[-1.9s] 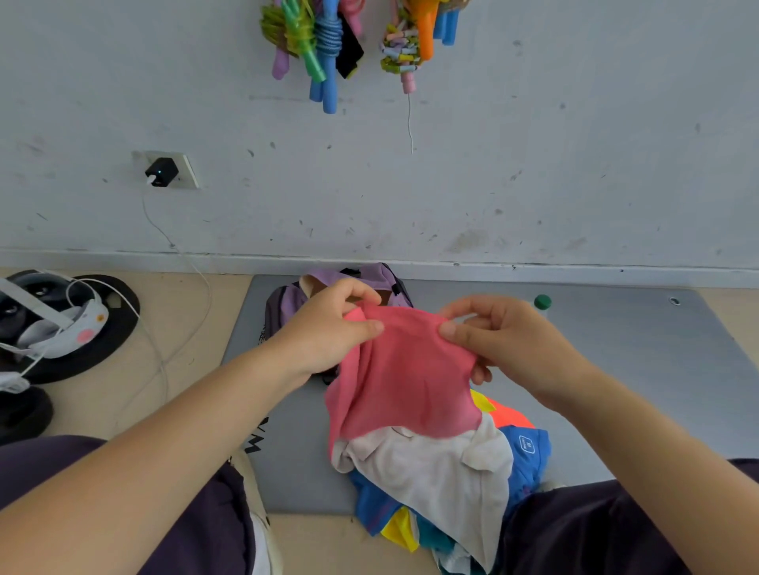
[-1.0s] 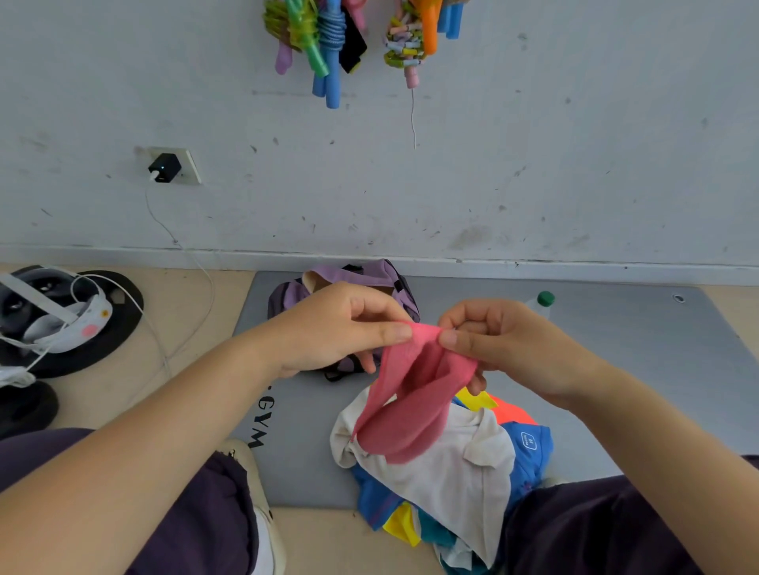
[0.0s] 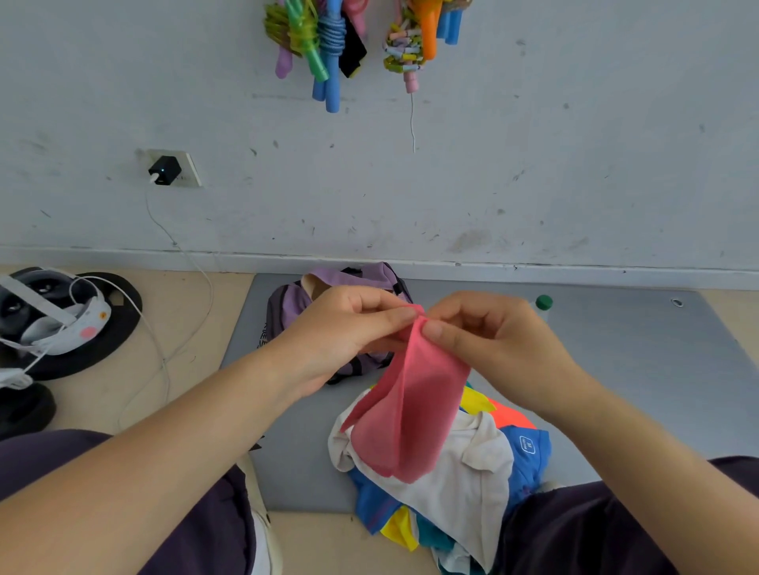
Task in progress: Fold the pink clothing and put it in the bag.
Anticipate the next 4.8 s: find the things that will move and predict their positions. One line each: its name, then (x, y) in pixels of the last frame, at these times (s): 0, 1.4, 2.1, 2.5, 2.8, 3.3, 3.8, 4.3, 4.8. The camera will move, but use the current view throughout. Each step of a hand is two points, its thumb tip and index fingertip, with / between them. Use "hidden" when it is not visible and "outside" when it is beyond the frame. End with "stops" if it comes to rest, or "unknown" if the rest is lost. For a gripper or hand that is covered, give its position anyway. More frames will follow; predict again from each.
pink cloth: (413, 397) (413, 401) (408, 354) (412, 335) (416, 343) (405, 344) (415, 394) (420, 386) (436, 344)
left hand: (412, 313)/(422, 319) (398, 311)/(401, 314) (350, 265)/(357, 267) (344, 283)/(347, 289) (333, 279)/(334, 277) (325, 263)/(318, 277) (413, 311)/(424, 315) (431, 336)/(433, 322) (375, 296)/(375, 296)
right hand: (423, 327)/(421, 335) (421, 364)/(415, 354) (485, 317)/(486, 312) (506, 303)/(501, 302) (512, 295)/(513, 294) (482, 305)/(483, 298) (430, 332)/(431, 329) (447, 353)/(446, 336) (470, 331)/(484, 325)

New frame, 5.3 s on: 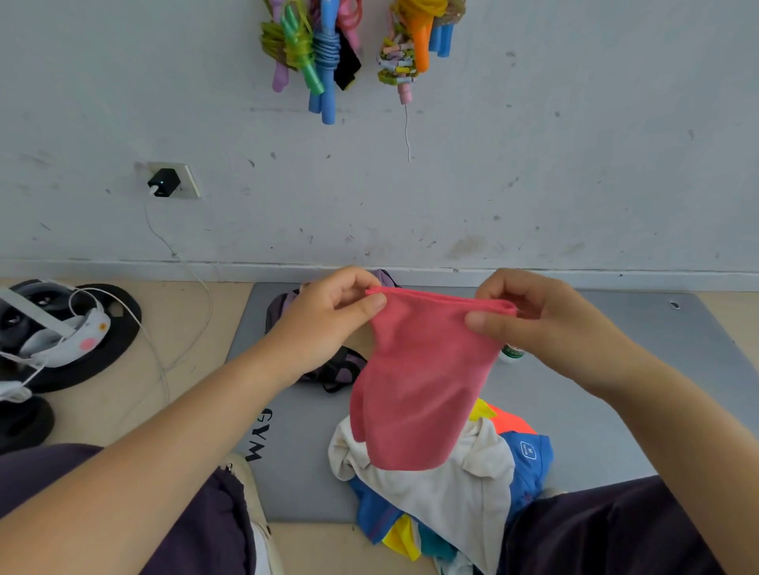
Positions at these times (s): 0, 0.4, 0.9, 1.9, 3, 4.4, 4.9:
pink cloth: (423, 377) (436, 335) (417, 342) (406, 375) (409, 457) (407, 455) (403, 448)
left hand: (388, 297)/(391, 300) (397, 274)/(414, 287) (390, 287)/(398, 292) (409, 283)/(408, 281) (347, 400)/(347, 402) (371, 397)/(372, 404) (371, 396)/(375, 397)
right hand: (464, 322)/(478, 322) (487, 270)/(495, 291) (472, 297)/(448, 283) (411, 299)/(416, 292) (465, 389)/(460, 392) (392, 410)/(400, 406) (377, 401)/(377, 398)

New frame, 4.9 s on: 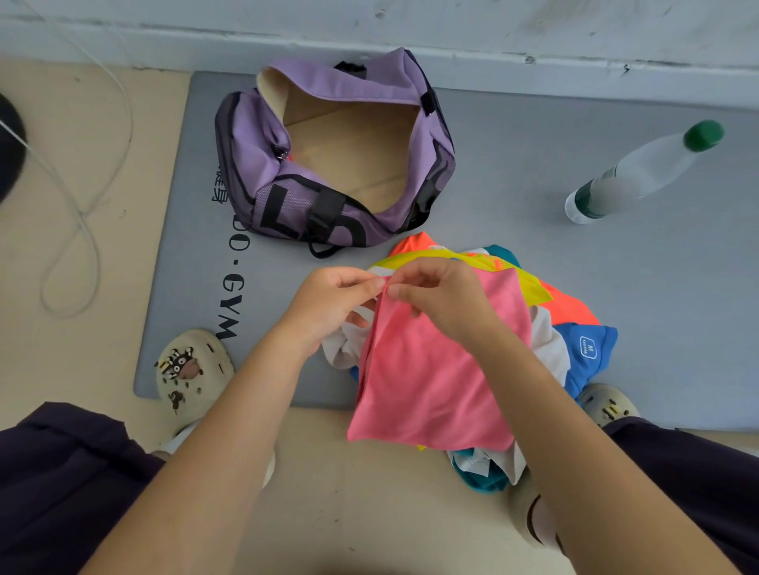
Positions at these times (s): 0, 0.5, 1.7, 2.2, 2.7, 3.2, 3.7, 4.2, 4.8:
pink cloth: (429, 362) (430, 364) (422, 359) (422, 355) (424, 354) (432, 351) (433, 351) (458, 306) hidden
left hand: (383, 282)/(389, 284) (373, 287)/(372, 283) (349, 285)/(355, 270) (360, 276)/(351, 276) (368, 272)/(358, 269) (357, 269)/(350, 270) (354, 268)/(344, 271) (319, 181)/(302, 179) unknown
right hand: (392, 291)/(392, 287) (390, 282)/(383, 260) (378, 283)/(380, 272) (384, 275)/(388, 271) (387, 275)/(391, 270) (427, 278)/(436, 273) (503, 270)/(524, 273) (620, 207)/(699, 208) unknown

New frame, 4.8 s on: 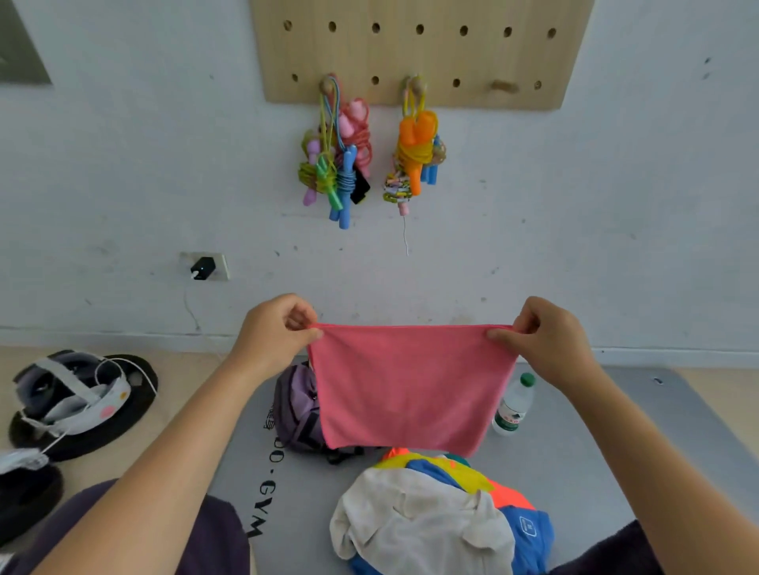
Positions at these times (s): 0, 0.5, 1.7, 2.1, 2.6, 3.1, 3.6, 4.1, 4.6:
pink cloth: (410, 385) (404, 385) (413, 425) (415, 440) (424, 398) (424, 406) (413, 390) (418, 397) (413, 407)
left hand: (318, 334)/(315, 323) (328, 329)/(328, 332) (410, 366)/(415, 367) (427, 377)/(423, 367) (374, 367)/(380, 365) (376, 321)/(385, 337) (383, 340)/(394, 354) (386, 366)/(396, 343) (389, 364)/(389, 331)
right hand: (491, 334)/(524, 336) (488, 355)/(497, 357) (414, 386)/(424, 387) (418, 375)/(434, 377) (461, 374)/(459, 364) (465, 329)/(475, 348) (448, 371)/(433, 369) (448, 368)/(432, 342) (453, 362)/(446, 335)

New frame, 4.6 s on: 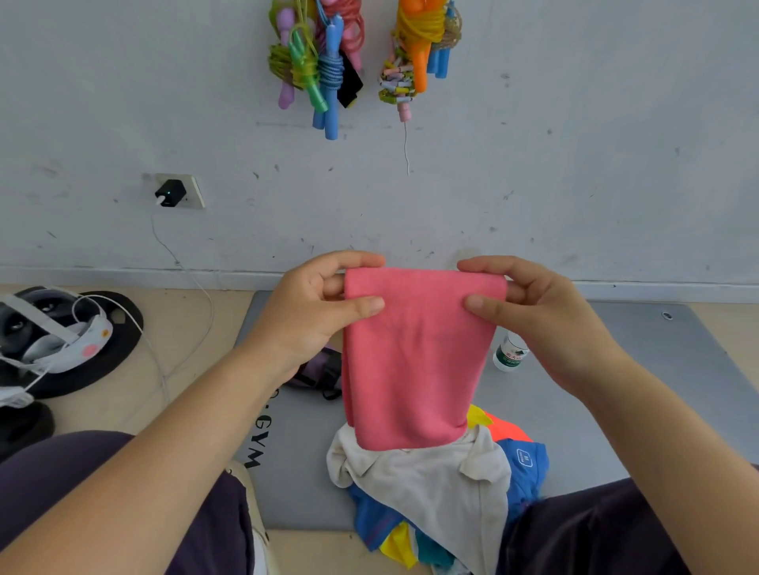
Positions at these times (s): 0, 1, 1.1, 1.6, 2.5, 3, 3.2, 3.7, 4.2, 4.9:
pink cloth: (415, 356) (413, 324) (406, 334) (418, 334) (393, 364) (434, 392) (420, 373) (421, 336) (405, 317) (425, 384)
left hand: (385, 304)/(385, 262) (406, 312)/(403, 293) (397, 304)/(392, 292) (393, 333)/(385, 291) (417, 316)/(410, 309) (423, 382)/(426, 339) (418, 322)/(412, 315) (386, 313)/(396, 288) (378, 278)/(364, 276) (408, 330)/(393, 296)
right hand: (467, 302)/(459, 267) (443, 332)/(452, 291) (454, 325)/(460, 287) (453, 332)/(447, 301) (420, 335)/(433, 314) (431, 315)/(429, 324) (414, 323)/(427, 319) (449, 293)/(478, 322) (440, 341)/(450, 292) (412, 360)/(434, 358)

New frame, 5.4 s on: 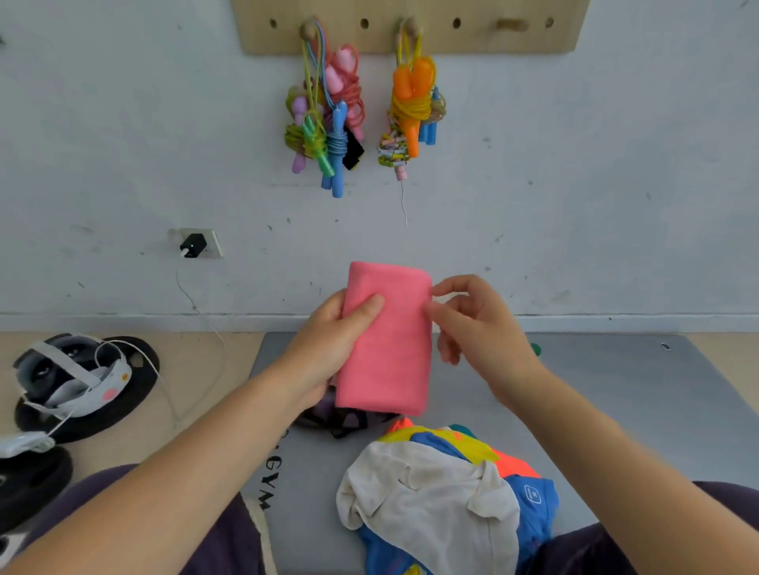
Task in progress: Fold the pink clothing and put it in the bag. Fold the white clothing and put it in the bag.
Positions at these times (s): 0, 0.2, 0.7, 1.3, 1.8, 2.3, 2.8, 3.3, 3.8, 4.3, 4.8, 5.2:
pink cloth: (385, 338) (365, 303) (388, 346) (341, 373) (332, 374) (341, 361) stops
white cloth: (436, 507) (436, 507) (436, 507) (436, 507) (436, 507) (436, 507) (436, 507) (402, 380) (445, 439) (377, 401) (431, 425) (395, 407)
purple duffel bag: (338, 418) (338, 418) (338, 418) (360, 383) (355, 381) (351, 361) (356, 355) stops
left hand: (382, 295)/(383, 298) (346, 254)/(355, 266) (339, 368)/(336, 365) (324, 381)/(308, 381) (326, 383)/(310, 367) (326, 358)/(309, 334) (390, 437)/(393, 430) (410, 372)/(390, 384) (435, 327)/(429, 335) (415, 364)/(408, 356) (432, 384)/(424, 375) (424, 370)/(427, 382)
right hand: (427, 303)/(430, 296) (358, 305)/(358, 299) (380, 338)/(386, 338) (337, 355)/(348, 350) (328, 375)/(342, 365) (382, 349)/(389, 328) (410, 450)/(417, 443) (421, 363)/(425, 367) (439, 301)/(442, 313) (417, 378)/(422, 384) (421, 365)/(419, 380) (424, 378)/(426, 384)

